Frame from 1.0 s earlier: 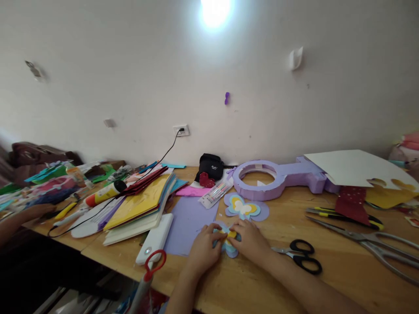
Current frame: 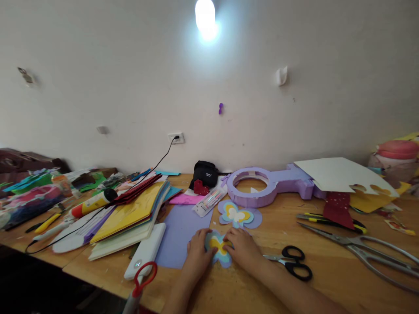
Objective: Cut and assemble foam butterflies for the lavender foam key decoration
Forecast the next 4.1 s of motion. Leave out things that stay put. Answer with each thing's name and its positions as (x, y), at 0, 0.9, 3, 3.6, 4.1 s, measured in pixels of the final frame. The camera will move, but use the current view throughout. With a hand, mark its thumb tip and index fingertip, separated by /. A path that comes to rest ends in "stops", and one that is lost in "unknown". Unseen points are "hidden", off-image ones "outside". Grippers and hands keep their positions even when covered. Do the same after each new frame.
lavender foam key: (274, 184) (273, 182) (282, 186) (295, 171) (291, 182)
left hand: (211, 249)/(211, 232) (211, 250)/(218, 239) (282, 267)/(296, 271) (255, 232)/(240, 202) (238, 215)/(231, 199)
right hand: (225, 246)/(222, 242) (247, 202)/(242, 197) (350, 182)/(317, 188) (341, 208)/(327, 192) (352, 204)/(329, 223)

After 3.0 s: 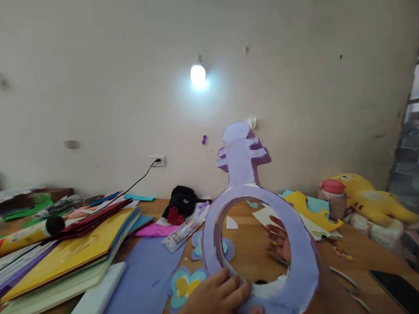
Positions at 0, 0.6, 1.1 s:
lavender foam key: (250, 214) (261, 200) (258, 210)
left hand: (248, 301)/(259, 302) (227, 264)/(214, 231) (211, 245)/(206, 228)
right hand: (296, 211)/(276, 216) (293, 234)/(285, 219) (299, 230)/(286, 249)

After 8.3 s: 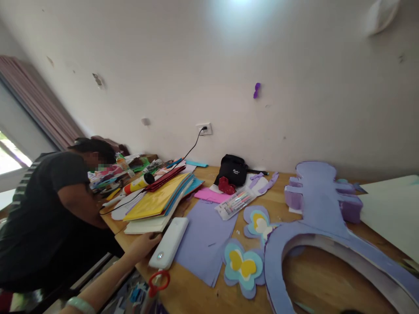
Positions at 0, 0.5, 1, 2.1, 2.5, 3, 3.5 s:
lavender foam key: (331, 235) (343, 262) outside hidden hidden hidden hidden
purple-wrapped green rod: hidden hidden (194, 164) (337, 235) (316, 225) (306, 226) (279, 220)
left hand: (161, 234)/(159, 243) (143, 232)/(134, 236) (169, 196)/(165, 217) (315, 279)/(334, 266) (303, 259)/(361, 303) (294, 253)/(343, 296) (312, 274)/(298, 256)

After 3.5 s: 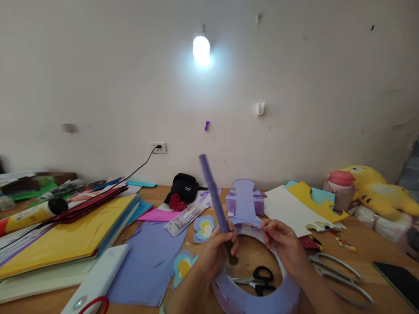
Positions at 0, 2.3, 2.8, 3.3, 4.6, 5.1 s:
purple-wrapped green rod: (218, 209) (201, 211) (202, 214) (201, 213) (210, 222) (213, 219)
black-handled scissors: (257, 281) (257, 281) (257, 281) hidden hidden (242, 253)
thin wire: hidden (299, 219) (267, 226) (236, 232) hidden hidden
left hand: (234, 234)/(229, 231) (208, 215)/(202, 218) (211, 215)/(204, 218) (211, 214)/(203, 218) (216, 214)/(219, 224) (222, 218)/(222, 229)
right hand: (269, 227)/(270, 235) (326, 213)/(333, 219) unknown

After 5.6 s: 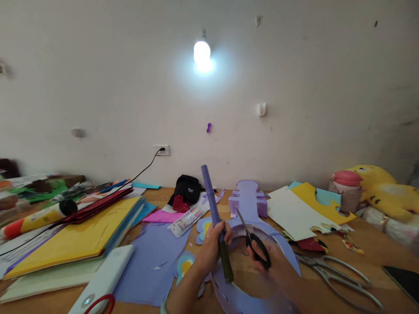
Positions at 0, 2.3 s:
purple-wrapped green rod: (216, 222) (139, 224)
black-handled scissors: (253, 242) (250, 262)
left hand: (225, 220)/(224, 235) (169, 202)/(167, 209)
right hand: (246, 236)/(250, 256) (254, 221)/(249, 232)

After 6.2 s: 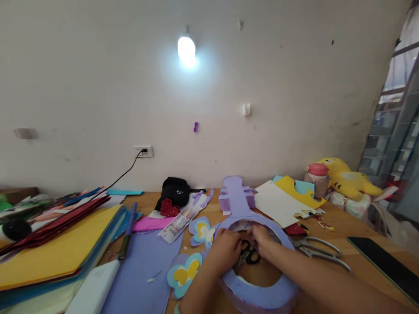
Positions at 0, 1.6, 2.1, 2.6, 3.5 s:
lavender foam key: (245, 227) (245, 227) (244, 227) (246, 226) (232, 184)
left hand: (239, 241)/(241, 247) (233, 234)/(237, 233) (234, 235)/(238, 235) (222, 239)/(222, 229) (210, 215)/(202, 201)

